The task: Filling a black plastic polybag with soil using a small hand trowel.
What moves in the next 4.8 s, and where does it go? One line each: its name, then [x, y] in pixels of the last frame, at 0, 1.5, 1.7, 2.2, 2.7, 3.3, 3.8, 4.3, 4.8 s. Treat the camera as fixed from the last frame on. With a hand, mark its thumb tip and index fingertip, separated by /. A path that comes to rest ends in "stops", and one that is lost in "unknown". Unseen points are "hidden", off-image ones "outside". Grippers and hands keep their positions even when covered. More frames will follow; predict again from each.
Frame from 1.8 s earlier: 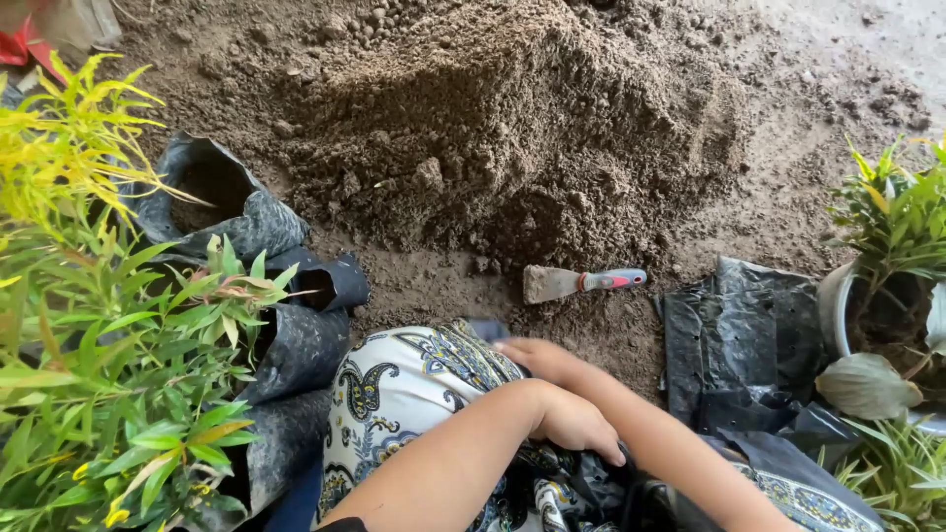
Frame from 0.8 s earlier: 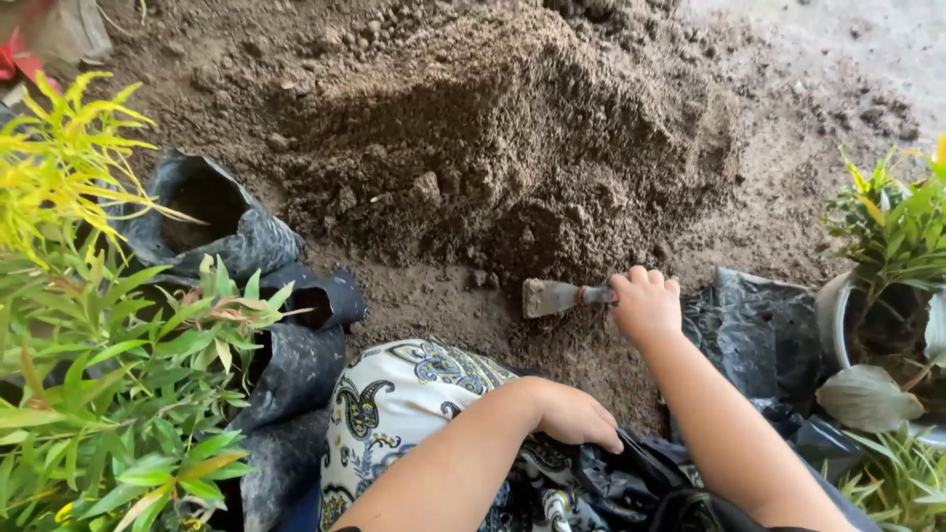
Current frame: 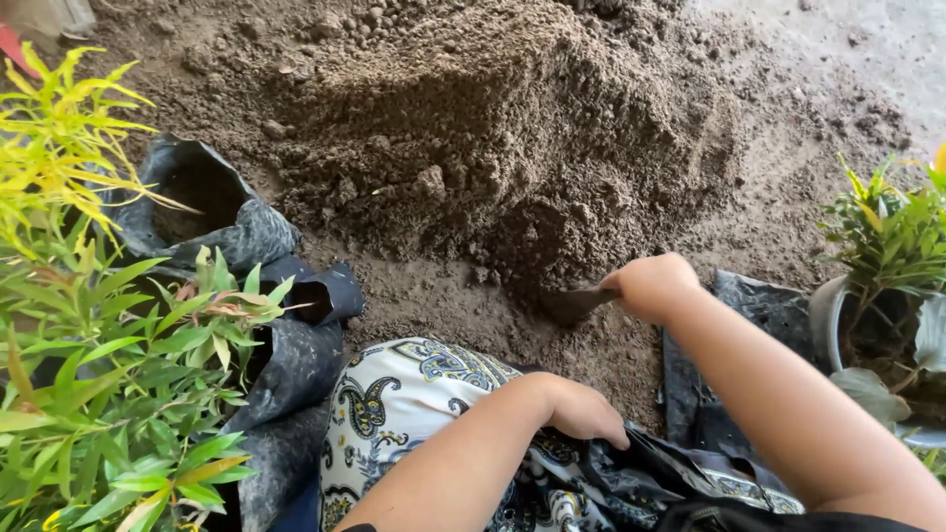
small trowel with red and grey handle: [582, 301] [309, 190] [331, 200] [484, 235] [420, 205] [447, 235] [420, 261] [382, 252] [519, 228]
small black plastic polybag: [639, 463] hidden hidden [631, 430] [643, 430] hidden hidden hidden [633, 398]
left hand: [618, 441]/[617, 442] [581, 392]/[583, 395] [571, 385]/[577, 388] [611, 416]/[613, 414] [629, 422]/[621, 425] [608, 376]/[607, 380] [595, 351]/[597, 355] [609, 345]/[613, 347] [612, 382]/[611, 393]
right hand: [622, 299]/[609, 298] [322, 212]/[324, 201] [357, 215]/[356, 213] [513, 244]/[517, 241] [450, 221]/[440, 205] [476, 247]/[466, 237] [456, 268]/[448, 258] [403, 269]/[397, 252] [550, 232]/[539, 229]

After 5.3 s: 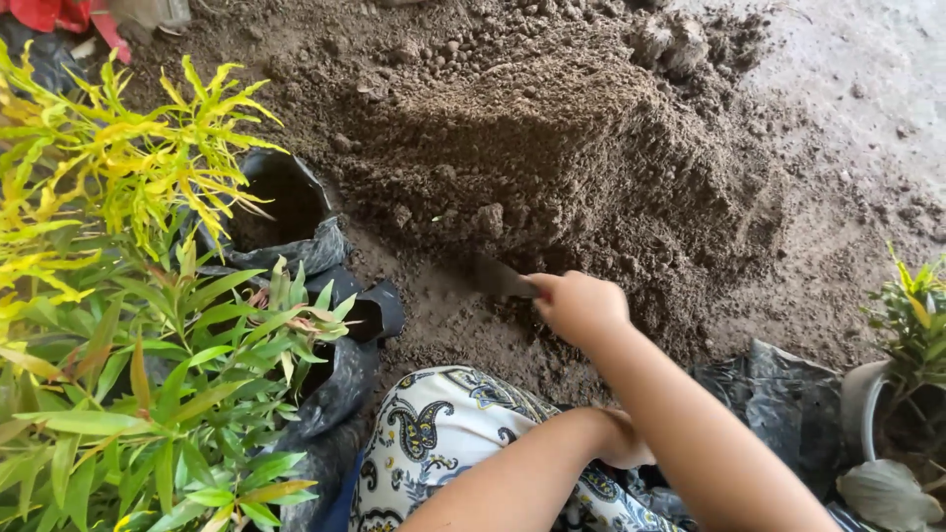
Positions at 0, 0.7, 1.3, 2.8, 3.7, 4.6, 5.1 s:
small trowel with red and grey handle: [513, 282] [684, 254] [553, 294] [602, 409] [656, 403] [685, 374] [539, 352]
small black plastic polybag: [665, 463] [662, 472] [659, 471] [489, 311] [503, 277] [500, 275] [493, 273]
left hand: [640, 456]/[630, 466] [630, 451]/[620, 457] [629, 451]/[619, 459] [481, 357]/[468, 331] [483, 318]/[483, 316] [484, 314]/[480, 313] [469, 316]/[474, 317]
right hand: [546, 299]/[531, 283] [716, 278]/[719, 285] [583, 305]/[566, 296] [635, 445]/[629, 410] [661, 422]/[665, 404] [692, 406]/[691, 382] [559, 371]/[553, 348]

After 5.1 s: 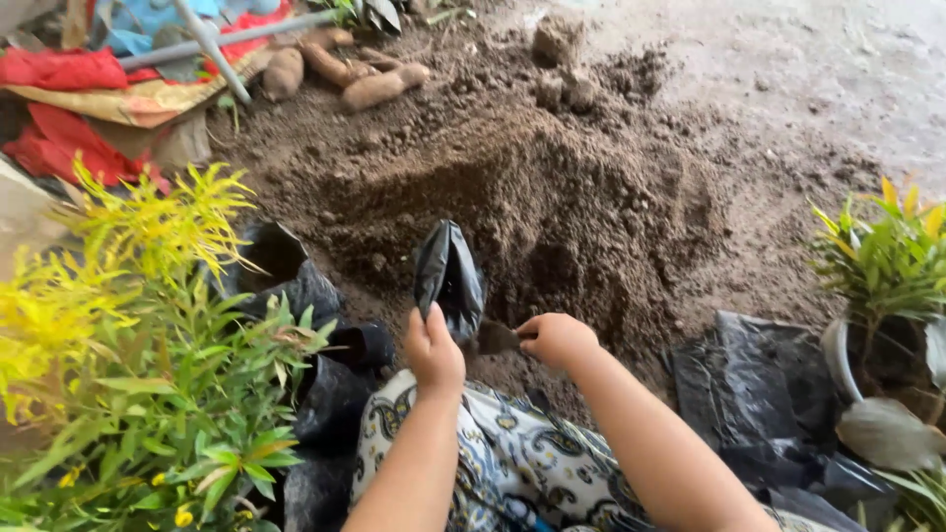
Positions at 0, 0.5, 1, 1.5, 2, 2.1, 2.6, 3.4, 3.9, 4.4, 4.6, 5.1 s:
small trowel with red and grey handle: [508, 338] [577, 273] [548, 286] [549, 331] [597, 279] [610, 268] [542, 340] [589, 279] [623, 337] [618, 345] [619, 340] [581, 350]
right hand: [524, 348]/[522, 335] [593, 285]/[592, 275] [569, 301]/[569, 293] [573, 345]/[573, 331] [623, 288]/[624, 275] [629, 281]/[631, 267] [563, 356]/[561, 342] [606, 295]/[609, 284] [633, 357]/[641, 345] [625, 362]/[632, 352] [629, 359]/[634, 348] [604, 358]/[602, 347]

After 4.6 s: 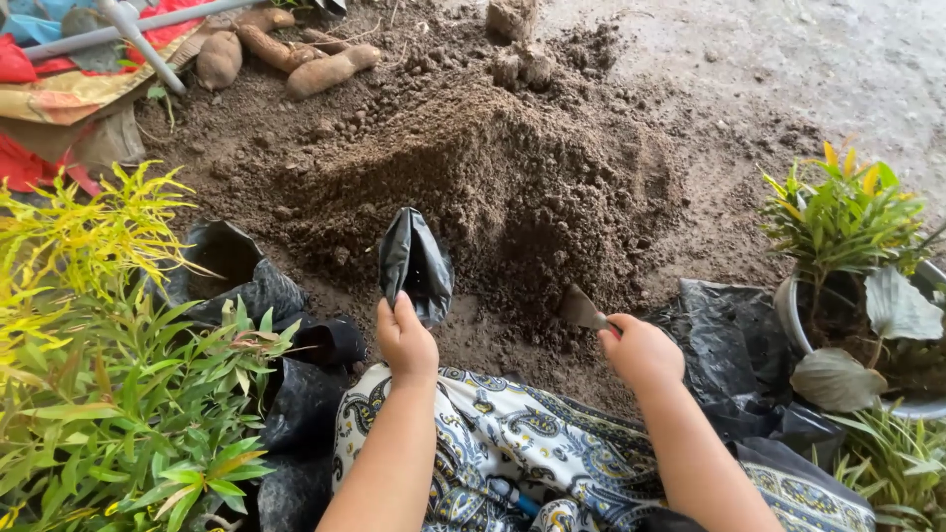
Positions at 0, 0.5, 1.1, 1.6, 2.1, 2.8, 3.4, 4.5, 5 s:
small trowel with red and grey handle: [594, 318] [555, 330] [533, 269] [552, 258] [520, 259] [576, 241] [581, 260] [598, 279] [649, 368]
small black plastic polybag: [415, 266] [417, 262] [416, 261] [416, 259] [411, 261] [412, 259] [415, 261] [424, 260] [528, 315]
left hand: [403, 292]/[417, 301] [407, 293]/[419, 302] [402, 294]/[416, 299] [403, 293]/[418, 293] [402, 289]/[416, 298] [401, 289]/[415, 299] [403, 289]/[418, 300] [413, 288]/[424, 295] [513, 330]/[497, 319]
right hand: [605, 337]/[610, 325] [580, 337]/[577, 326] [565, 282]/[565, 281] [573, 265]/[576, 257] [543, 273]/[546, 266] [596, 257]/[598, 248] [605, 277]/[605, 264] [623, 295]/[627, 284] [547, 335]/[568, 332]

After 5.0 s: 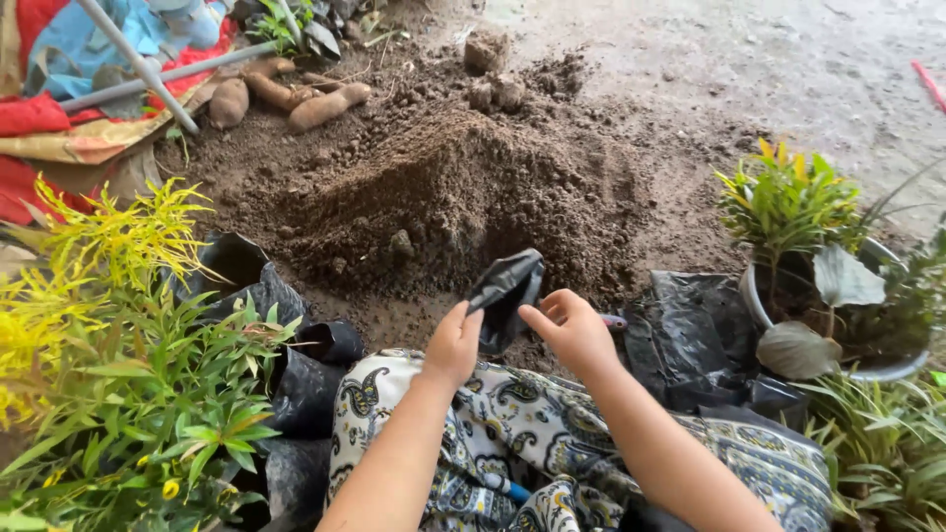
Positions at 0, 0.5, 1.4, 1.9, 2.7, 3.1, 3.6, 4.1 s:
small trowel with red and grey handle: [610, 321] [610, 321] [610, 321] [610, 321] [558, 319] [614, 293] [587, 310] [577, 290]
small black plastic polybag: [504, 297] [547, 349] [519, 330] [498, 325] [484, 309] stops
left hand: [489, 307]/[478, 305] [509, 362]/[493, 336] [492, 326]/[492, 340] [463, 319]/[474, 315] [449, 294]/[456, 287] [460, 295]/[461, 286] stops
right hand: [521, 313]/[542, 313] [595, 357]/[589, 349] [543, 355]/[540, 360] [527, 333]/[527, 315] [580, 346]/[588, 328] [635, 318]/[641, 309] [589, 331]/[600, 323] [585, 317]/[590, 304]

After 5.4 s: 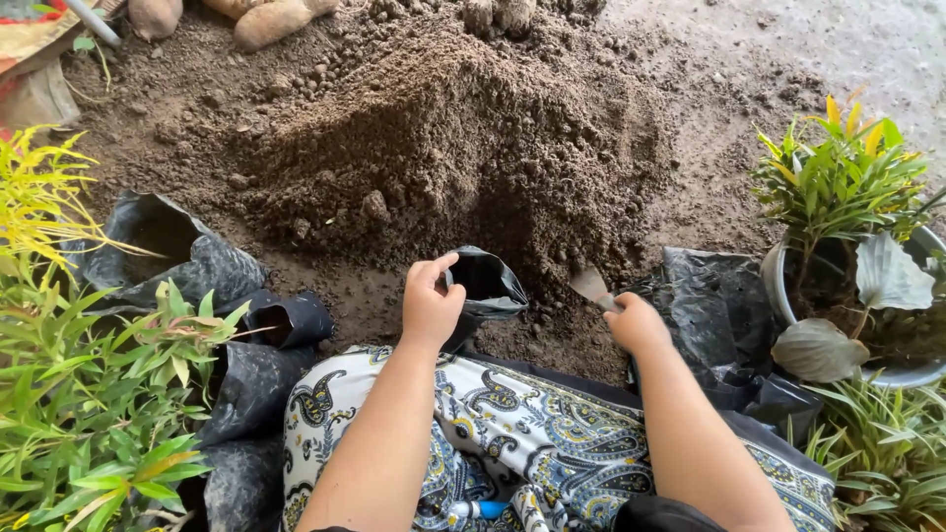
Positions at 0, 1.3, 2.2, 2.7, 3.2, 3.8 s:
small trowel with red and grey handle: [602, 296] [525, 284] [567, 232] [623, 264] [610, 287] [599, 278]
right hand: [608, 316]/[616, 302] [561, 313]/[552, 286] [558, 273]/[571, 256] [628, 295]/[637, 273] [608, 313]/[620, 294] [593, 306]/[610, 286]

